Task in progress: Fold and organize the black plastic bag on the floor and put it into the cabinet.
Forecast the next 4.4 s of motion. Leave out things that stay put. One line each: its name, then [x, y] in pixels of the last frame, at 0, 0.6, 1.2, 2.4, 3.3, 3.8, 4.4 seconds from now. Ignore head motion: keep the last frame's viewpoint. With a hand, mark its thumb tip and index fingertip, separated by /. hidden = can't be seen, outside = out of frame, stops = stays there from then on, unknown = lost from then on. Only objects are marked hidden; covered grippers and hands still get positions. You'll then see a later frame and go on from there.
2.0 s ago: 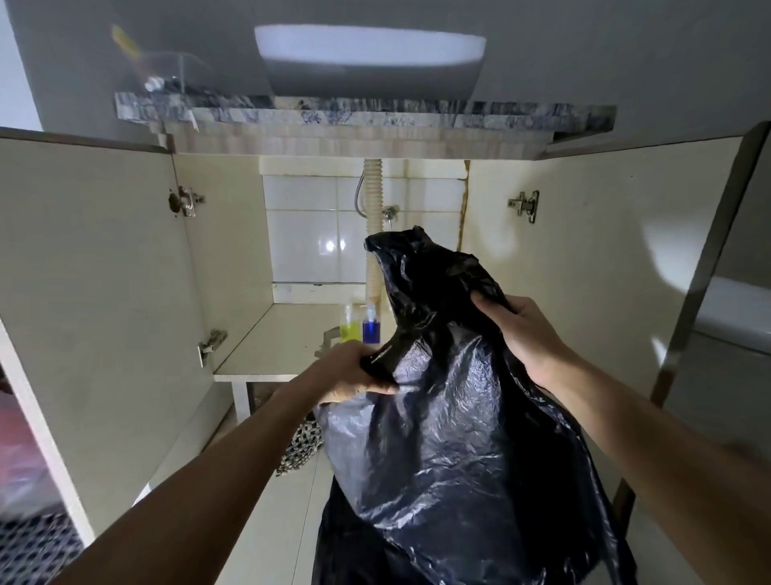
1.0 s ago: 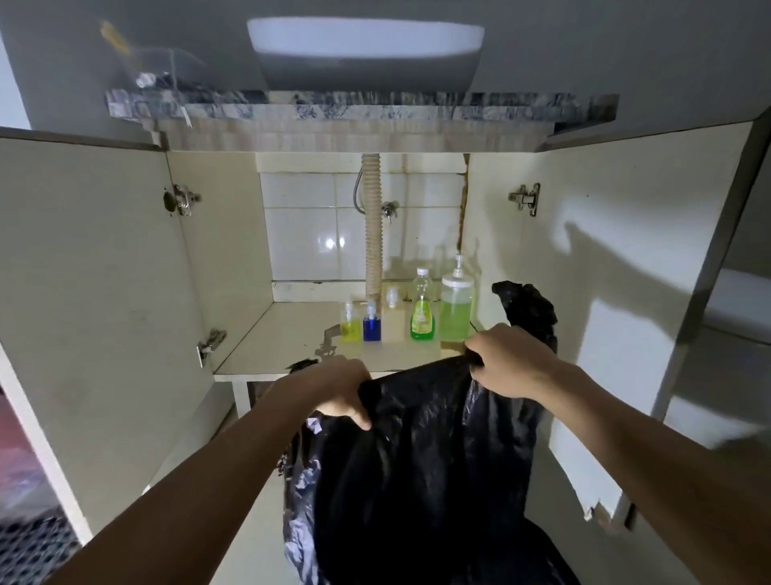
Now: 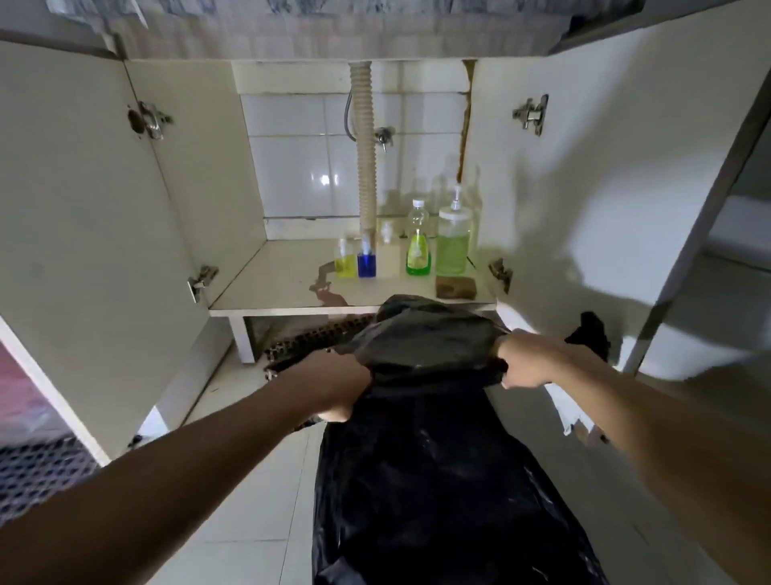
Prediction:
black plastic bag: [428, 362] [429, 498] [425, 498] [399, 499] [389, 431] [397, 459] [404, 493]
left hand: [343, 395]/[355, 387] outside/[369, 566] [358, 536]/[333, 558] outside [315, 426]/[258, 421] [323, 487]/[303, 498] [404, 500]/[389, 463]
right hand: [507, 376]/[506, 367] [522, 581]/[519, 551] [522, 515]/[543, 524] [501, 502]/[503, 508] [458, 415]/[472, 407] [477, 472]/[494, 475] [496, 522]/[514, 523]

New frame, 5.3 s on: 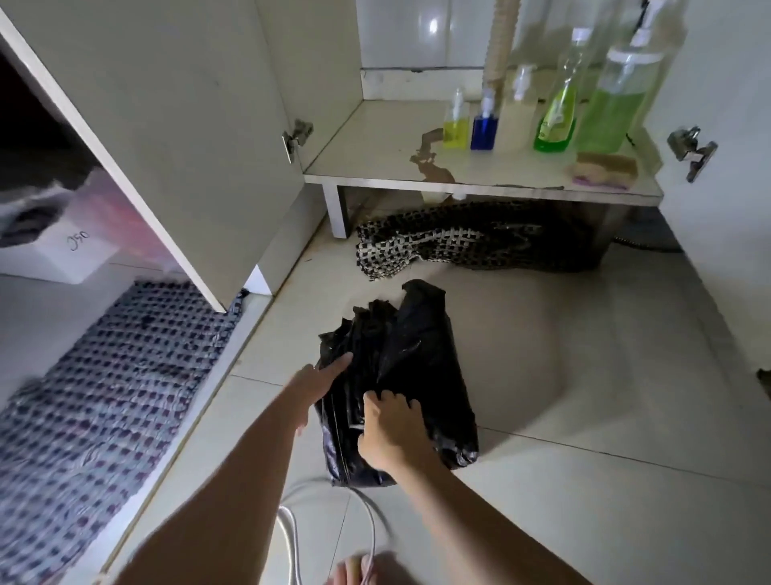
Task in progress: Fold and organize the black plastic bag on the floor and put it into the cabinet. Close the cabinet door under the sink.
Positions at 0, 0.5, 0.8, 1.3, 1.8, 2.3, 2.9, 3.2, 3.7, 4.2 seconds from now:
black plastic bag: [400, 374] [396, 393] [392, 390] [401, 274] [372, 124] [368, 36] [368, 117] [370, 105] [370, 111] [370, 111]
left hand: [351, 355]/[318, 369] [372, 415]/[310, 401] [389, 422]/[365, 429] [384, 316]/[380, 304] [344, 166]/[348, 149] [334, 72]/[311, 40] [339, 157]/[335, 159] [348, 132]/[337, 131] [378, 132]/[371, 126] [304, 141]/[310, 147]
right hand: [371, 430]/[372, 402] [452, 374]/[456, 367] [449, 442]/[453, 442] [445, 314]/[446, 300] [412, 164]/[407, 163] [397, 92]/[402, 82] [384, 144]/[414, 124] [389, 121]/[415, 102] [418, 112]/[431, 105] [342, 134]/[347, 122]

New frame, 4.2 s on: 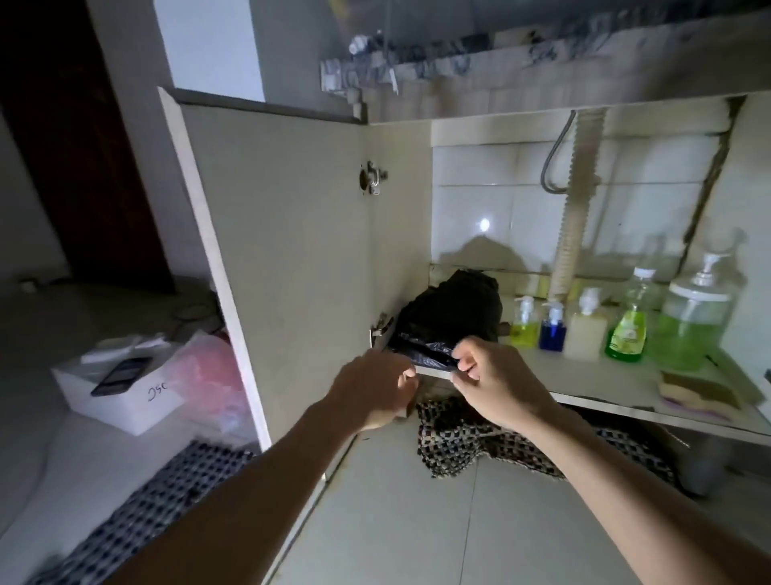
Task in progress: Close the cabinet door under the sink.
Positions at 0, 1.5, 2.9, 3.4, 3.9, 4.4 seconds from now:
left wooden cabinet door: [289, 265] [444, 279] [463, 249] [487, 260] stops
left hand: [416, 372]/[416, 373] [535, 285]/[497, 227] [557, 270]/[551, 216] outside unknown
right hand: [450, 369]/[454, 356] [530, 180]/[533, 192] [609, 231]/[619, 211] outside unknown

